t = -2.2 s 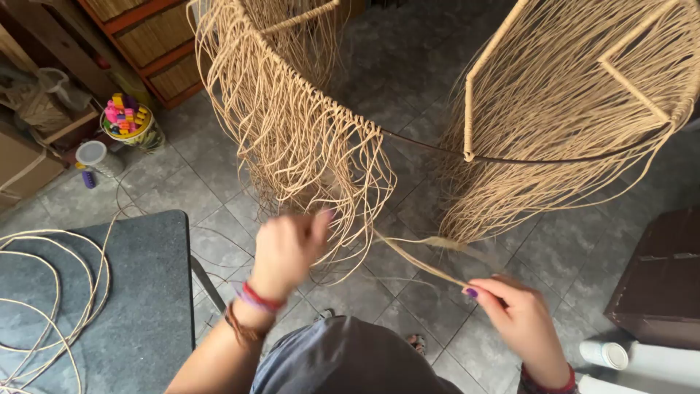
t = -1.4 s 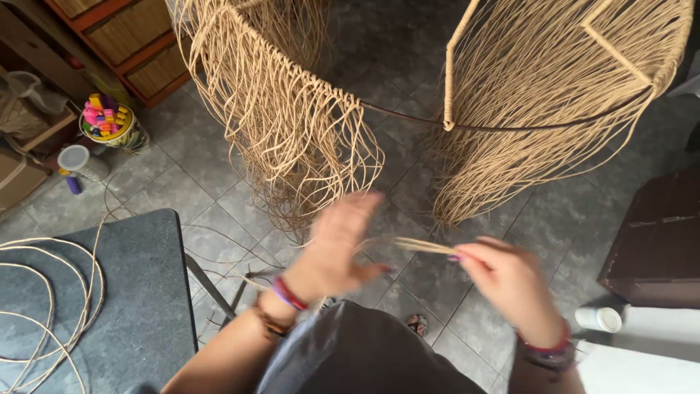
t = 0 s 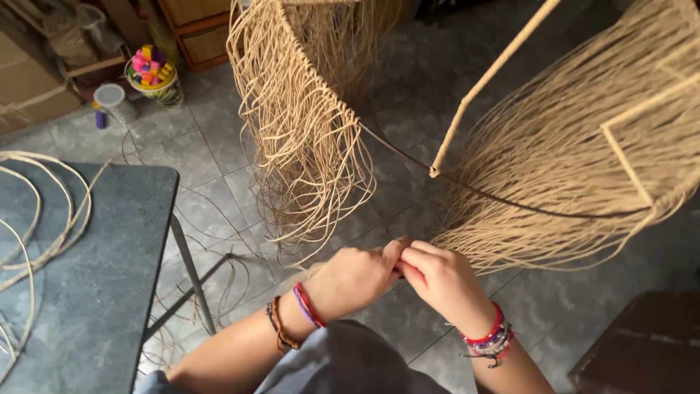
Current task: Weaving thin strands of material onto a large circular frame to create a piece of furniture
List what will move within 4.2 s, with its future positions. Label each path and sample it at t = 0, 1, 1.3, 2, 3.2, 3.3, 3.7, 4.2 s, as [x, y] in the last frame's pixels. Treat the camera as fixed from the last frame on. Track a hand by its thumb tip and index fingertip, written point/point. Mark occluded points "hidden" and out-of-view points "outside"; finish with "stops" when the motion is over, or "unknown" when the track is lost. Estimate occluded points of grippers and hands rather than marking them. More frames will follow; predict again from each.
thin tan wicker strand: [398, 263] [355, 189] [356, 177] [363, 117] [388, 182] [402, 178] [379, 177] [368, 160]
left hand: [402, 272]/[404, 239] [326, 162]/[325, 179] [326, 154]/[327, 170] [366, 170]/[381, 121] [349, 123]/[378, 124] [352, 172]/[366, 156] [275, 113]/[262, 129] [261, 127]/[279, 113]
right hand: [403, 263]/[406, 268] [391, 218]/[382, 224] [389, 216]/[375, 208] [400, 142]/[389, 137] [387, 207]/[380, 201] [382, 205]/[379, 203] [393, 211]/[379, 215] [390, 206]/[378, 206]

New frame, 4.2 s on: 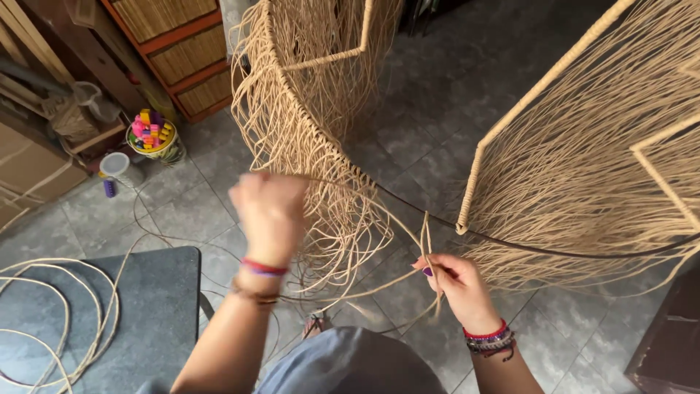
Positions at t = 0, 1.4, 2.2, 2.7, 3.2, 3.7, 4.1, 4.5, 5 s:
thin tan wicker strand: [399, 224] [399, 233] [383, 221] [370, 209] [351, 218] [336, 224] [336, 194] hidden hidden
left hand: [285, 210]/[301, 194] [275, 212]/[275, 181] [385, 123]/[371, 153] [353, 91]/[348, 122] [293, 215]/[292, 251] [297, 222]/[291, 252] [325, 217]/[336, 225] [329, 259]/[354, 241] [253, 363]/[272, 343]
right hand: [429, 266]/[415, 267] [398, 259]/[379, 255] [386, 254]/[369, 253] [372, 258]/[356, 256] [335, 271]/[334, 261] [362, 214]/[370, 210] [377, 203]/[387, 199] [387, 227]/[396, 186] [341, 331]/[325, 300]

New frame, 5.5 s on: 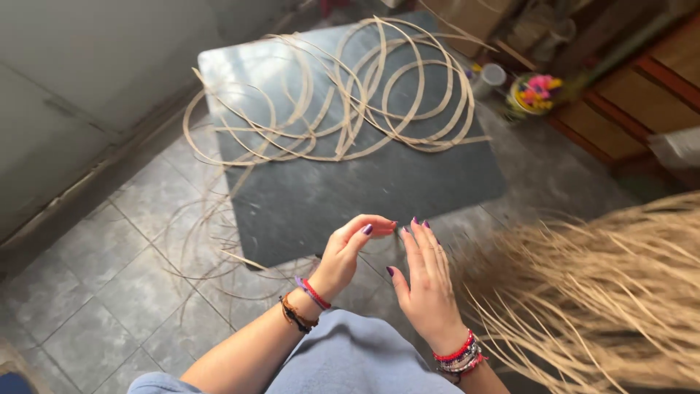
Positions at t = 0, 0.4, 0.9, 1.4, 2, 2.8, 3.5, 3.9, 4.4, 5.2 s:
thin tan wicker strand: [295, 148] [295, 148] [288, 152] [314, 164] [304, 185] [382, 177] outside outside outside outside
left hand: [372, 226]/[390, 224] [301, 158]/[311, 150] [286, 160]/[283, 150] [268, 156]/[270, 154] [283, 140]/[298, 151] [447, 258]/[445, 276] [539, 348]/[515, 355] outside outside outside
right hand: [393, 267]/[404, 230] [339, 197]/[344, 163] [331, 165]/[327, 135] [359, 111]/[342, 118] [371, 180]/[361, 185] [414, 285]/[410, 278] outside outside outside outside

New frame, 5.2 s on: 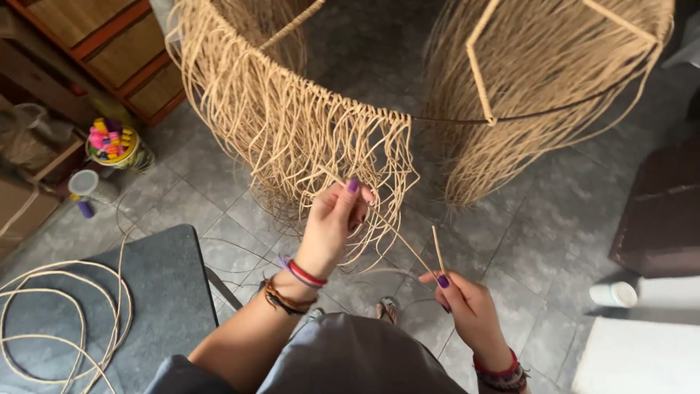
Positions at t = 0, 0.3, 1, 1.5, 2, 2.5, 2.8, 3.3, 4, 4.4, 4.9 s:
thin tan wicker strand: [410, 250] [432, 260] [467, 216] [491, 213] [487, 214] [475, 206] [484, 226] [450, 222] [431, 198] [464, 177] [417, 112]
left hand: [359, 187]/[379, 206] [431, 249]/[444, 263] [379, 166]/[394, 180] [444, 232]/[453, 222] [422, 241]/[403, 196] [397, 235]/[391, 225] [480, 241]/[471, 224] [453, 238]/[448, 200] [391, 192]/[392, 191] [427, 203]/[429, 180] [457, 148]/[440, 106]
right hand: [443, 275]/[421, 280] [434, 276]/[426, 300] [533, 254]/[517, 256] [537, 225]/[528, 226] [546, 215]/[536, 220] [549, 209]/[539, 214] [493, 223]/[489, 229] [454, 223]/[449, 227] [476, 208]/[475, 218] [505, 168]/[490, 167] [458, 106]/[453, 106]

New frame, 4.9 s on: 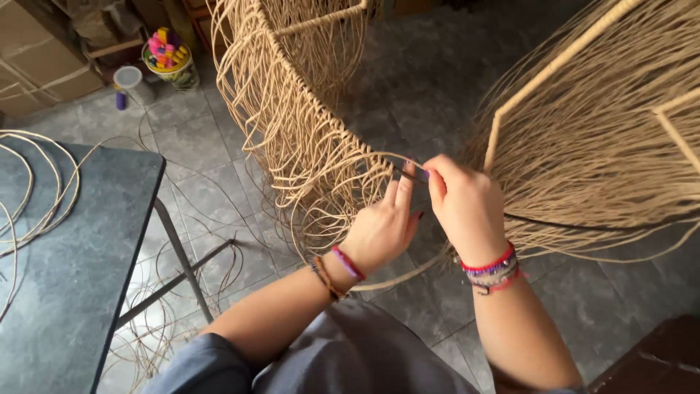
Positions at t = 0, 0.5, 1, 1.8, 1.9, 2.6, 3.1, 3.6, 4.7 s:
thin tan wicker strand: [388, 155] [430, 189] [427, 205] [437, 218] [437, 214] [431, 206] [422, 214] [412, 214] [414, 206]
left hand: [416, 212]/[414, 160] [417, 202]/[414, 184] [407, 243]/[404, 239] [441, 202]/[445, 179] [440, 199]/[444, 177] [434, 224]/[433, 218] [413, 245]/[416, 242] [411, 242]/[416, 246] [414, 262]/[412, 271]
right hand: [432, 170]/[427, 168] [435, 193]/[439, 167] [432, 232]/[413, 213] [455, 221]/[450, 212] [454, 219]/[449, 210] [444, 223]/[431, 219] [433, 225]/[429, 220] [432, 218]/[426, 213] [430, 207]/[425, 204]

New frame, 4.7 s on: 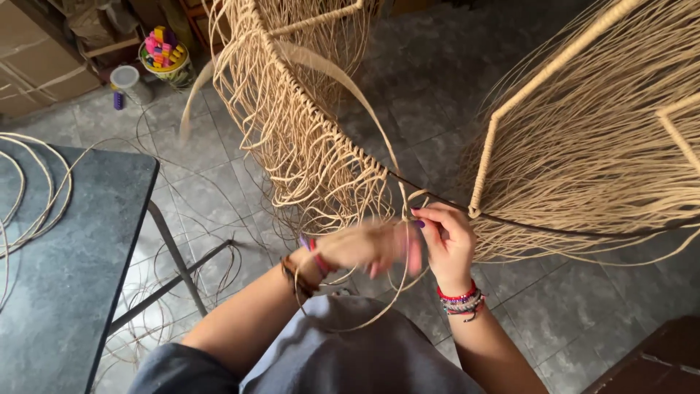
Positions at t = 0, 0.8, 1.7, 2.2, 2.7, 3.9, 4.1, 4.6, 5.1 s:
thin tan wicker strand: [405, 213] [396, 214] [373, 224] [385, 204] [387, 210] [338, 188] [330, 176] hidden hidden
left hand: [404, 273]/[402, 281] [388, 260]/[382, 269] [342, 253]/[336, 234] [376, 121]/[371, 156] [384, 103]/[370, 138] [304, 186]/[299, 220] [323, 202]/[320, 216] [278, 243]/[294, 232] [1, 323]/[10, 304]
right hand: [422, 214]/[416, 211] [412, 213]/[406, 210] [399, 209]/[391, 207] [397, 227]/[390, 219] [384, 260]/[370, 262] [383, 200]/[388, 194] [385, 191]/[390, 185] [286, 240]/[272, 231] [47, 316]/[4, 313]

